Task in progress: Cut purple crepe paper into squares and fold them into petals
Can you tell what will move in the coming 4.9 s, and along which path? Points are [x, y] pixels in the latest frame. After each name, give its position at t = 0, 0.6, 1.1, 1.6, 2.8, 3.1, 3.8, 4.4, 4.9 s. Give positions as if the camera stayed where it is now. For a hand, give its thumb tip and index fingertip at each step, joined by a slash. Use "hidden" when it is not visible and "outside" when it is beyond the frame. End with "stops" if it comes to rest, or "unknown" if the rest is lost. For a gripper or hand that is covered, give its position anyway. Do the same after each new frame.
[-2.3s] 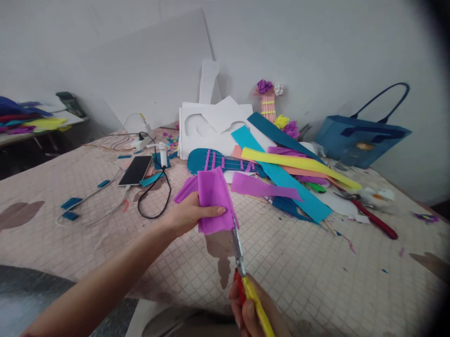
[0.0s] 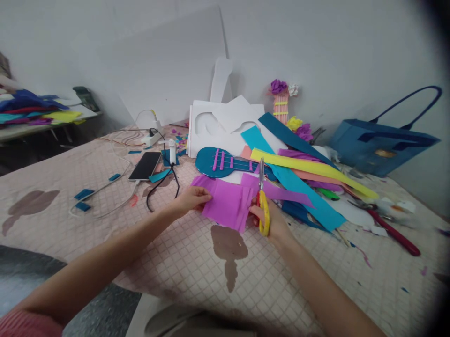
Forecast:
red and yellow handled scissors: [262, 192] [266, 193] [273, 195] [272, 198] [268, 291] [263, 290] [252, 286] [253, 278] [254, 277]
folded purple crepe paper: [229, 204] [235, 212] [236, 215] [240, 220] [224, 198] [227, 192] [227, 201] [227, 207] [227, 208]
left hand: [215, 198]/[209, 199] [223, 204]/[221, 197] [241, 210]/[240, 207] [248, 224]/[244, 217] [227, 198]/[227, 196] [230, 191]/[229, 189] [235, 203]/[231, 198] [237, 209]/[233, 205] [236, 210]/[233, 206]
right hand: [248, 208]/[255, 202] [254, 210]/[258, 207] [258, 213]/[262, 206] [257, 215]/[261, 209] [262, 315]/[245, 291] unknown

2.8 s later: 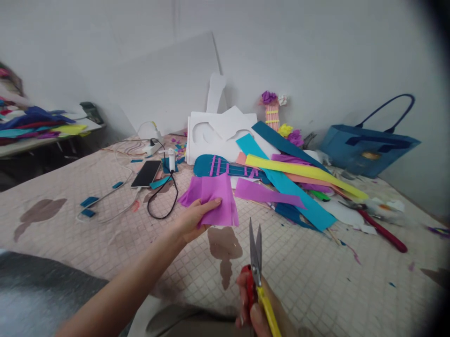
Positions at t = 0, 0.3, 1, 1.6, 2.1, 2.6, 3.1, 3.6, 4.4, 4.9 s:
red and yellow handled scissors: [258, 285] [254, 284] [245, 281] [244, 273] [245, 271] [245, 269] [245, 269] [244, 270] [244, 268] [244, 266]
folded purple crepe paper: [219, 200] [220, 195] [220, 203] [220, 208] [220, 209] [220, 209] [220, 209] [220, 209] [219, 213] [218, 216]
left hand: [221, 200]/[221, 199] [222, 194]/[222, 192] [226, 204]/[224, 201] [228, 209]/[226, 206] [228, 211]/[226, 208] [228, 210]/[226, 207] [228, 211]/[225, 207] [227, 211]/[225, 208] [227, 215]/[226, 210] [221, 213]/[220, 211]

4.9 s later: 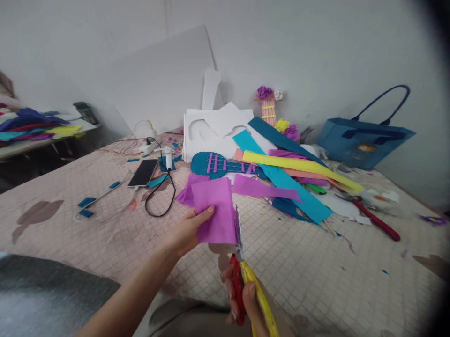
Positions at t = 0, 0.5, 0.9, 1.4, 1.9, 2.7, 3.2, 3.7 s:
red and yellow handled scissors: [241, 259] [240, 258] [240, 257] [240, 257] [240, 258] [241, 259] [242, 259] [241, 249]
folded purple crepe paper: [214, 212] [213, 213] [214, 217] [216, 218] [216, 220] [217, 221] [214, 220] [216, 226]
left hand: [217, 209]/[217, 207] [215, 212]/[216, 209] [220, 222]/[218, 216] [221, 224]/[218, 218] [222, 224]/[219, 218] [221, 225]/[220, 220] [218, 224]/[217, 219] [222, 231]/[221, 227]

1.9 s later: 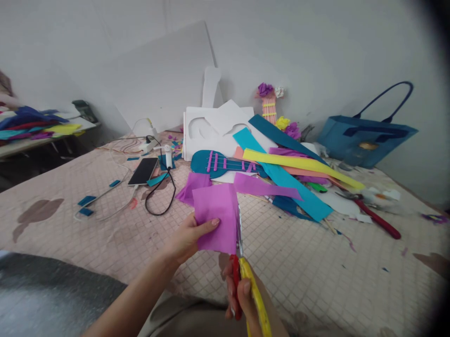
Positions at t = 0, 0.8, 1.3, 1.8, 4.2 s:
red and yellow handled scissors: [240, 256] [242, 258] [242, 258] [242, 247] [242, 246]
folded purple crepe paper: [216, 218] [217, 219] [215, 218] [217, 225] [215, 230]
left hand: [222, 222]/[219, 217] [222, 224]/[220, 219] [218, 223]/[217, 217] [222, 229]/[221, 226] [211, 216]/[212, 221]
right hand: [241, 277]/[226, 279] [245, 279]/[221, 277] [246, 278]/[225, 281] [247, 260]/[222, 257] [249, 259]/[224, 250]

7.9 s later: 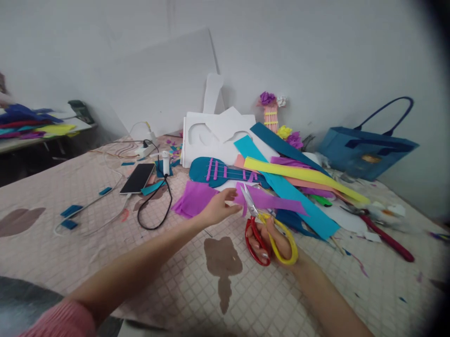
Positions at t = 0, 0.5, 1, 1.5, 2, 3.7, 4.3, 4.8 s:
red and yellow handled scissors: [257, 216] [279, 207] [309, 192] [312, 191] [325, 190] [308, 193] stops
long purple crepe paper strip: [269, 200] [269, 200] [269, 200] [270, 199] [265, 231] [257, 236] stops
purple crepe paper square: hidden hidden hidden hidden hidden [233, 234] [233, 235] [214, 200]
thin purple paper scrap: [244, 206] [232, 206] hidden hidden hidden hidden hidden hidden
left hand: [240, 206]/[238, 193] [246, 195]/[243, 200] [283, 181]/[283, 176] [260, 210]/[262, 200] [250, 251]/[252, 247] [228, 223]/[227, 223] [229, 226]/[230, 223] [212, 195]/[211, 192]
right hand: [270, 217]/[251, 236] [302, 208]/[271, 225] [331, 194]/[296, 206] [333, 193]/[297, 201] [354, 193]/[310, 204] [332, 196]/[295, 205] [329, 194]/[295, 207] [333, 195]/[296, 206]

